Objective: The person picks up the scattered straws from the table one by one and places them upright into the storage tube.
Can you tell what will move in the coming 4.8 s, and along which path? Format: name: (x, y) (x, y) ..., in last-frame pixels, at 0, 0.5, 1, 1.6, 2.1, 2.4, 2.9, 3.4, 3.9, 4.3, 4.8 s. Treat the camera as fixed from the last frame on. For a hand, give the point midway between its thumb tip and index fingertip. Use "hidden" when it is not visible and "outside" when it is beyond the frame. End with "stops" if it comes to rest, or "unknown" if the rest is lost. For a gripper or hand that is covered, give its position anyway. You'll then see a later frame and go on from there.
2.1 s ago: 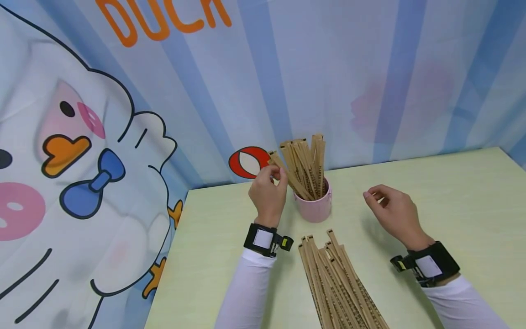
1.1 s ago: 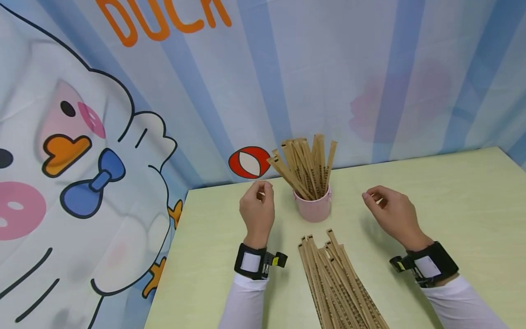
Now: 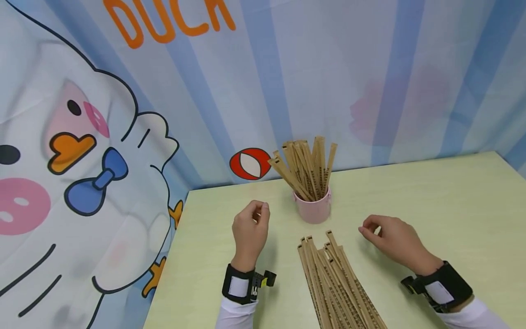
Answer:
paper-wrapped straw: hidden (362, 288) (362, 288) (364, 280) (356, 192) (351, 151) (329, 166) (324, 175) (322, 178) hidden hidden
right hand: (353, 226) (345, 259) (347, 260) (348, 246) (353, 171) (352, 138) (328, 151) (318, 171) (320, 175) (334, 187) (348, 190)

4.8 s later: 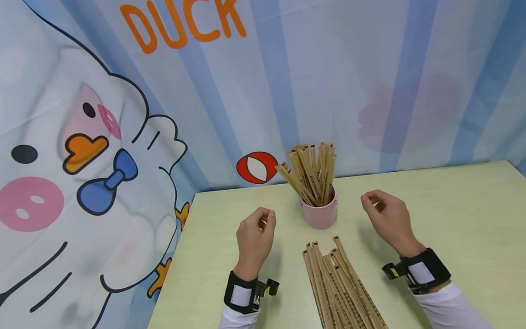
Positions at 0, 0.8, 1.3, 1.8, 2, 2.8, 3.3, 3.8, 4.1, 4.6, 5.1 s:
paper-wrapped straw: (314, 293) (314, 293) (317, 294) (314, 293) (312, 288) (282, 197) (292, 175) (300, 187) (300, 188) hidden hidden
left hand: (273, 211) (298, 249) (302, 261) (302, 260) (300, 256) (264, 179) (277, 161) (296, 183) (296, 186) (276, 199) (266, 203)
right hand: (355, 196) (358, 198) (358, 198) (358, 198) (358, 198) (359, 199) (359, 199) (360, 199) (360, 200) (359, 200) (354, 215)

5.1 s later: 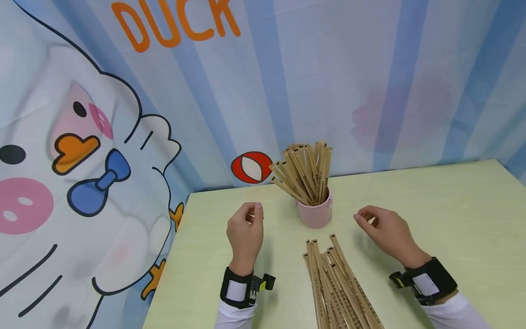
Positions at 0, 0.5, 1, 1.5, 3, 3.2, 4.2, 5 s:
paper-wrapped straw: hidden (360, 290) (360, 289) (361, 289) hidden (355, 157) (324, 178) hidden
right hand: (348, 214) (344, 253) (347, 264) (349, 264) unknown

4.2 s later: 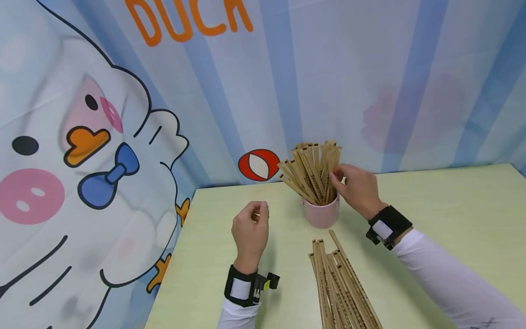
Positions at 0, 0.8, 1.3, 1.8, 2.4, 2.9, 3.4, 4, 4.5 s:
paper-wrapped straw: hidden hidden hidden hidden (322, 287) (321, 288) (316, 285) (308, 238) (291, 164)
left hand: (266, 202) (266, 203) (271, 205) (293, 220) (310, 259) (313, 264) (309, 260) (301, 210) (285, 159)
right hand: (328, 175) (344, 185) (359, 203) stops

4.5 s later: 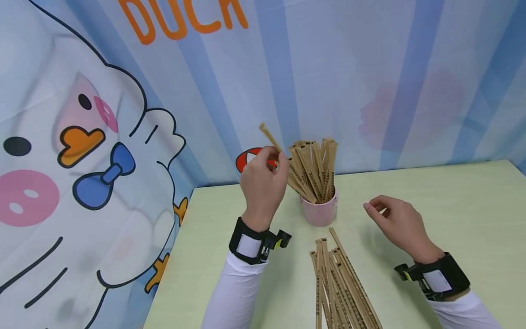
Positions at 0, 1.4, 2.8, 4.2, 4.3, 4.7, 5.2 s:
paper-wrapped straw: (288, 163) (300, 181) hidden hidden hidden hidden hidden
paper-wrapped straw: (352, 271) (352, 271) (352, 271) (363, 257) (362, 239) (367, 155) (334, 178)
left hand: (282, 157) (297, 179) (277, 196) (280, 200) stops
right hand: (358, 204) (359, 204) (343, 245) (353, 233) (353, 217) (359, 158) (329, 173)

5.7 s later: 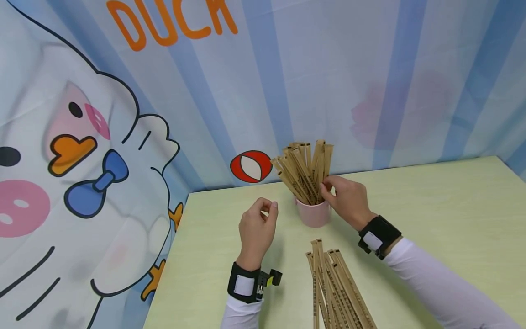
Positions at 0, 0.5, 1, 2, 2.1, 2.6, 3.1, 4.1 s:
paper-wrapped straw: (315, 286) (315, 286) (315, 286) (316, 288) (315, 288) (313, 288) (296, 238) (293, 181)
left hand: (274, 203) (273, 203) (276, 204) (305, 261) (306, 263) (304, 262) (286, 210) (290, 174)
right hand: (319, 184) (327, 185) (345, 206) (347, 208) stops

